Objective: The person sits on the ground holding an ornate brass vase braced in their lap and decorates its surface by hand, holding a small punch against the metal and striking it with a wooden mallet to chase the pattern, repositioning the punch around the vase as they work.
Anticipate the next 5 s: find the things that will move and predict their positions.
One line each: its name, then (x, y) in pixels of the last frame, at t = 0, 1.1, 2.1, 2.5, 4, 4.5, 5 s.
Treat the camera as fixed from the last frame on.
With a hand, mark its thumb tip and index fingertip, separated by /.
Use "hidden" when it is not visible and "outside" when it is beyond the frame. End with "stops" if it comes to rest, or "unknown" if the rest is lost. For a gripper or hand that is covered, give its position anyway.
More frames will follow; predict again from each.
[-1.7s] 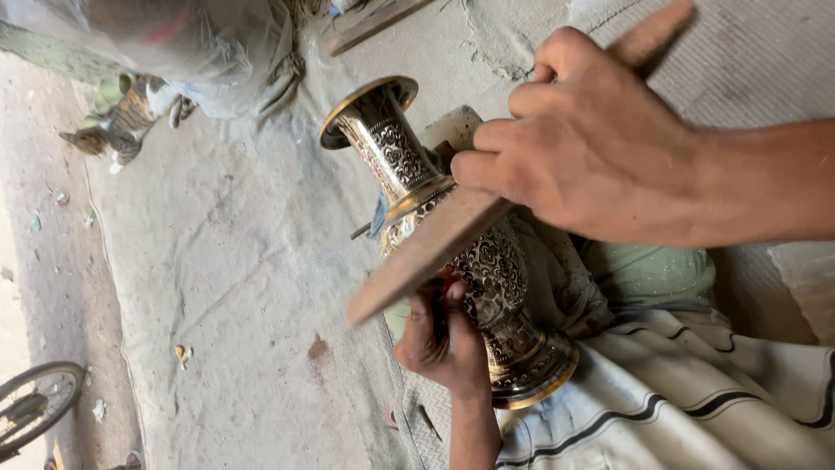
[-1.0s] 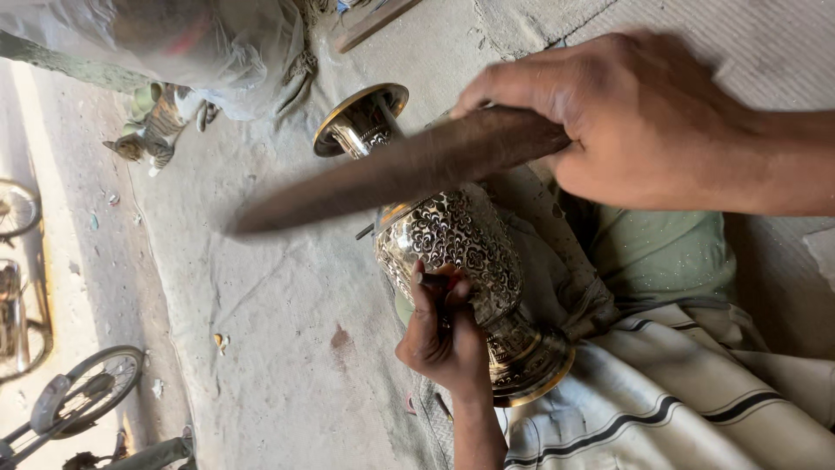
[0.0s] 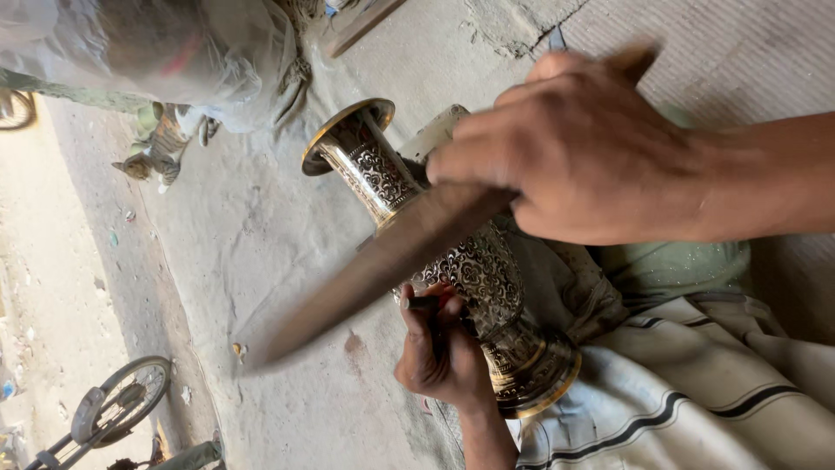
wooden mallet stick: (463, 202) (420, 226) (536, 182) (498, 198) (508, 189) (427, 213) (439, 211)
left hand: (440, 307)/(405, 286) (442, 306)/(408, 288) (455, 305)/(421, 285) (452, 306)/(427, 288) (442, 311)/(412, 292) (439, 307)/(412, 287) (442, 304)/(415, 282)
right hand: (504, 175)/(479, 189) (480, 193)/(433, 202) (593, 167)/(539, 153) (544, 176)/(506, 176) (498, 169)/(500, 180) (516, 184)/(466, 174) (520, 183)/(472, 177)

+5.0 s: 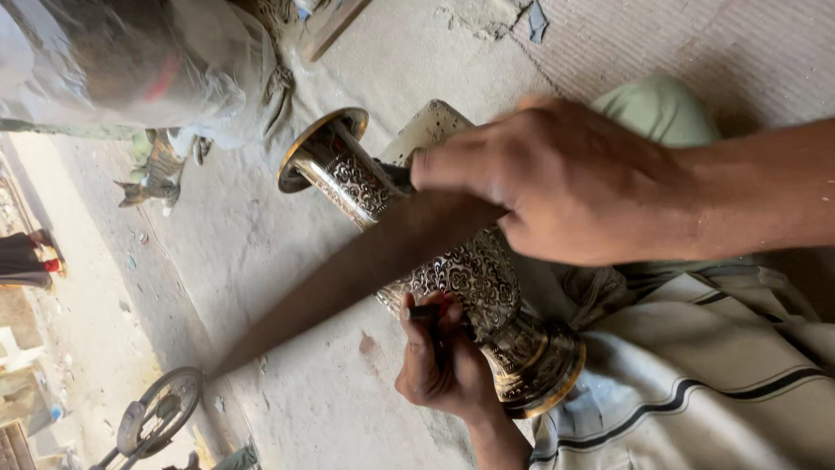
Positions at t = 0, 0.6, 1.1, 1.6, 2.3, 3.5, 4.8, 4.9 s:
wooden mallet stick: (417, 232) (537, 202) (548, 212) (563, 214) (465, 197) (521, 229) (576, 242) (586, 241)
small metal punch: (425, 312) (442, 305) (450, 304) (442, 303) (427, 315) (438, 316) (449, 321) (479, 307)
left hand: (439, 313)/(407, 298) (457, 311)/(427, 291) (452, 312)/(438, 291) (451, 306)/(432, 286) (431, 329)/(413, 305) (438, 318)/(413, 304) (467, 326)/(430, 299) (480, 318)/(473, 285)
right hand: (495, 195)/(445, 197) (595, 196)/(552, 194) (568, 194)/(543, 201) (602, 207)/(573, 202) (536, 186)/(504, 182) (553, 188)/(518, 207) (603, 267)/(598, 229) (613, 285)/(618, 239)

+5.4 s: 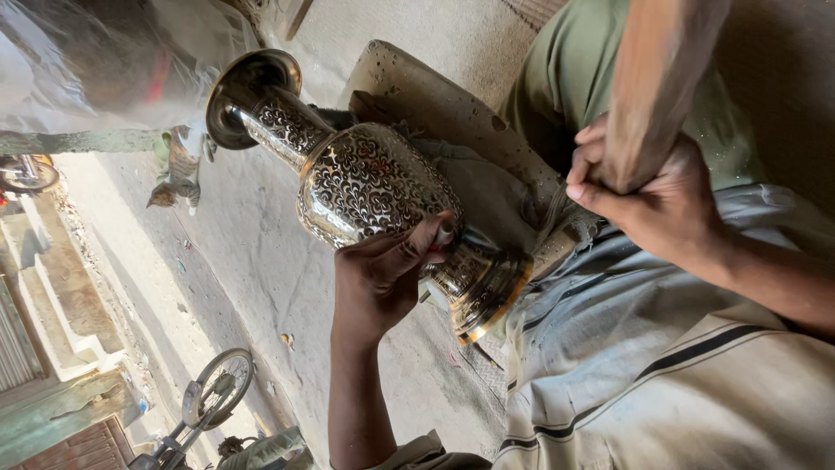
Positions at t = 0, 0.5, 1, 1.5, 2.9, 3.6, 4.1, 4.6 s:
wooden mallet stick: (652, 98) (553, 208) (607, 132) (541, 190) (592, 129) (582, 203) (561, 114) (598, 90)
small metal punch: (445, 231) (438, 230) (431, 229) (428, 237) (411, 238) (447, 259) (426, 251) (429, 248)
left hand: (427, 248)/(439, 214) (433, 259)/(458, 232) (423, 243)/(428, 207) (424, 238)/(423, 205) (418, 256)/(400, 211) (416, 283)/(443, 266) (422, 269)/(408, 239) (421, 263)/(408, 245)
right hand: (572, 187)/(571, 171) (586, 193)/(573, 183) (567, 176)/(580, 170) (585, 192)/(556, 168) (577, 183)/(594, 164) (589, 187)/(579, 180) (602, 165)/(611, 125) (559, 171)/(547, 168)

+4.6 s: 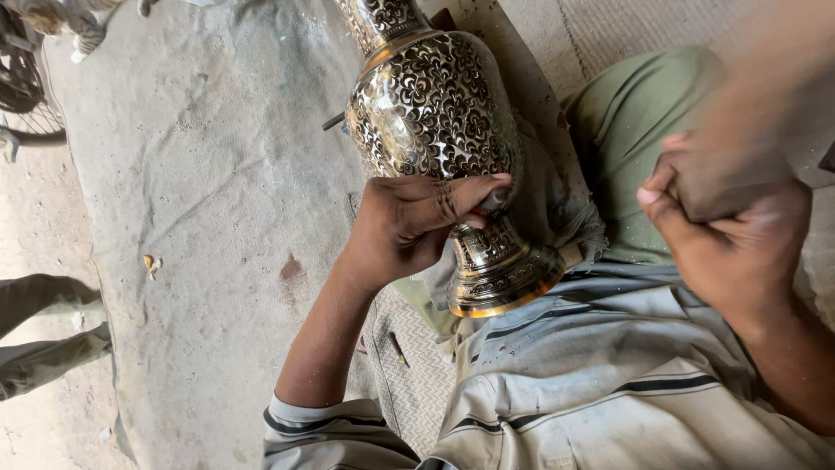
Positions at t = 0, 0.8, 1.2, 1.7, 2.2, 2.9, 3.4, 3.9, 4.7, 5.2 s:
wooden mallet stick: (750, 117) (709, 128) (633, 141) (591, 174) (577, 191) (640, 142) (583, 180) (710, 115) (591, 146) (598, 109)
small metal punch: (493, 201) (466, 205) (457, 206) (500, 195) (483, 208) (474, 200) (469, 207) (479, 198) (466, 192) (458, 188)
left hand: (460, 217)/(489, 185) (442, 215)/(472, 190) (435, 215)/(465, 193) (482, 219)/(509, 179) (455, 217)/(505, 180) (456, 211)/(482, 179) (460, 213)/(487, 183) (462, 214)/(479, 183) (475, 204)/(501, 171) (453, 187)/(458, 151)
right hand: (651, 181)/(654, 170) (634, 191)/(655, 176) (625, 206)/(648, 186) (646, 201)/(624, 160) (619, 204)/(613, 168) (627, 183)/(649, 168) (649, 182)/(626, 157) (625, 163)/(634, 162) (654, 125)/(636, 116) (652, 109)/(632, 87)

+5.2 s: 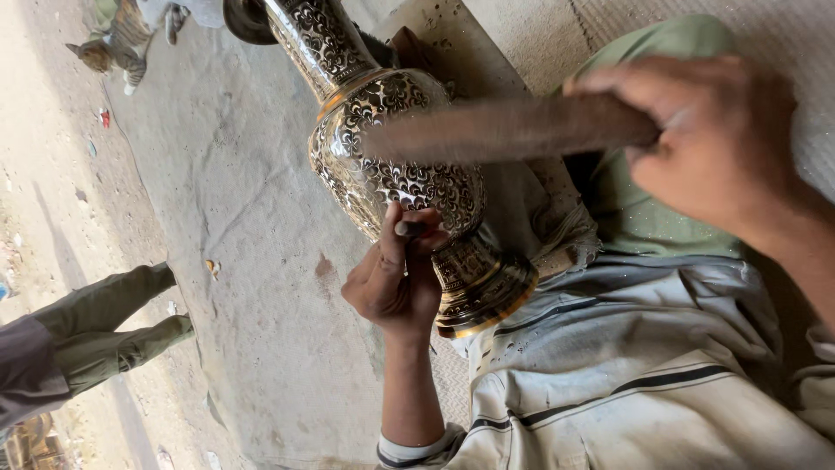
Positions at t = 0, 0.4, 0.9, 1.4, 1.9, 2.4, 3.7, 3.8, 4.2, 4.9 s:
wooden mallet stick: (555, 127) (523, 153) (476, 175) (392, 171) (476, 170) (487, 64) (480, 140) (312, 184) (394, 193) (276, 233)
small metal punch: (411, 228) (407, 231) (403, 235) (398, 239) (400, 224) (401, 208) (391, 230) (391, 231) hidden hidden
left hand: (412, 223)/(400, 200) (404, 237)/(395, 222) (400, 249)/(398, 245) (402, 237)/(380, 226) (404, 247)/(414, 245) (412, 220)/(389, 185) (393, 231)/(372, 219) (389, 234)/(364, 219) (388, 236)/(363, 230) (397, 233)/(375, 221)
right hand: (614, 121)/(587, 103) (581, 100)/(557, 112) (559, 122)/(481, 111) (547, 150)/(501, 105) (524, 109)/(492, 126) (546, 55)/(505, 33) (539, 99)/(501, 101) (523, 134)/(466, 98) (506, 127)/(433, 106) (515, 159)/(466, 130)

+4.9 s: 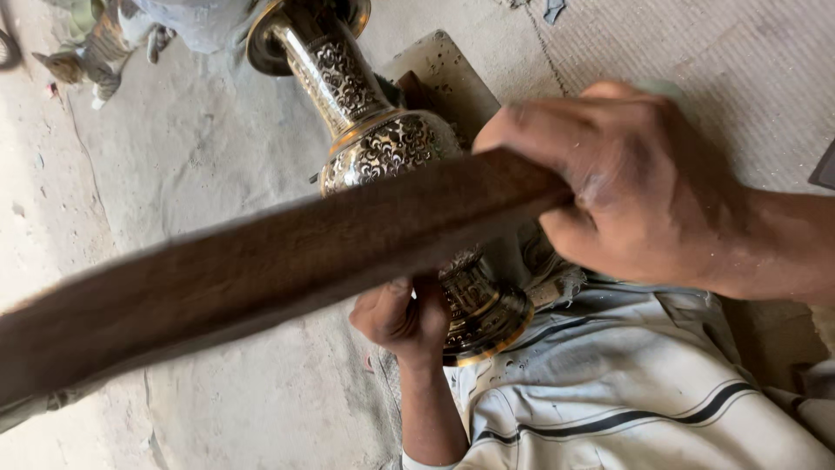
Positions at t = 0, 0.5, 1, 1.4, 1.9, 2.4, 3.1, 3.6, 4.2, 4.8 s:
wooden mallet stick: (326, 255) (424, 31) (319, 42) (401, 110) (355, 77) (477, 53) (490, 146) (551, 133) (520, 163) (398, 195)
small metal punch: hidden (397, 250) (398, 233) (396, 220) (388, 209) (389, 198) (390, 219) (390, 230) (412, 245) (402, 248)
left hand: (414, 259)/(404, 247) (407, 247)/(373, 229) (408, 234)/(373, 214) (404, 224)/(372, 203) (399, 213)/(359, 185) (391, 200)/(355, 179) (407, 234)/(373, 218) (406, 228)/(371, 209) (420, 243)/(396, 223) (407, 248)/(388, 232)
right hand: (548, 196)/(510, 169) (502, 112)/(474, 81) (504, 81)/(455, 20) (538, 50)/(458, 33) (517, 28)/outside outside (522, 108)/(518, 122) (571, 115)/(579, 114) (572, 164)/(532, 125) (516, 162)/(468, 140)

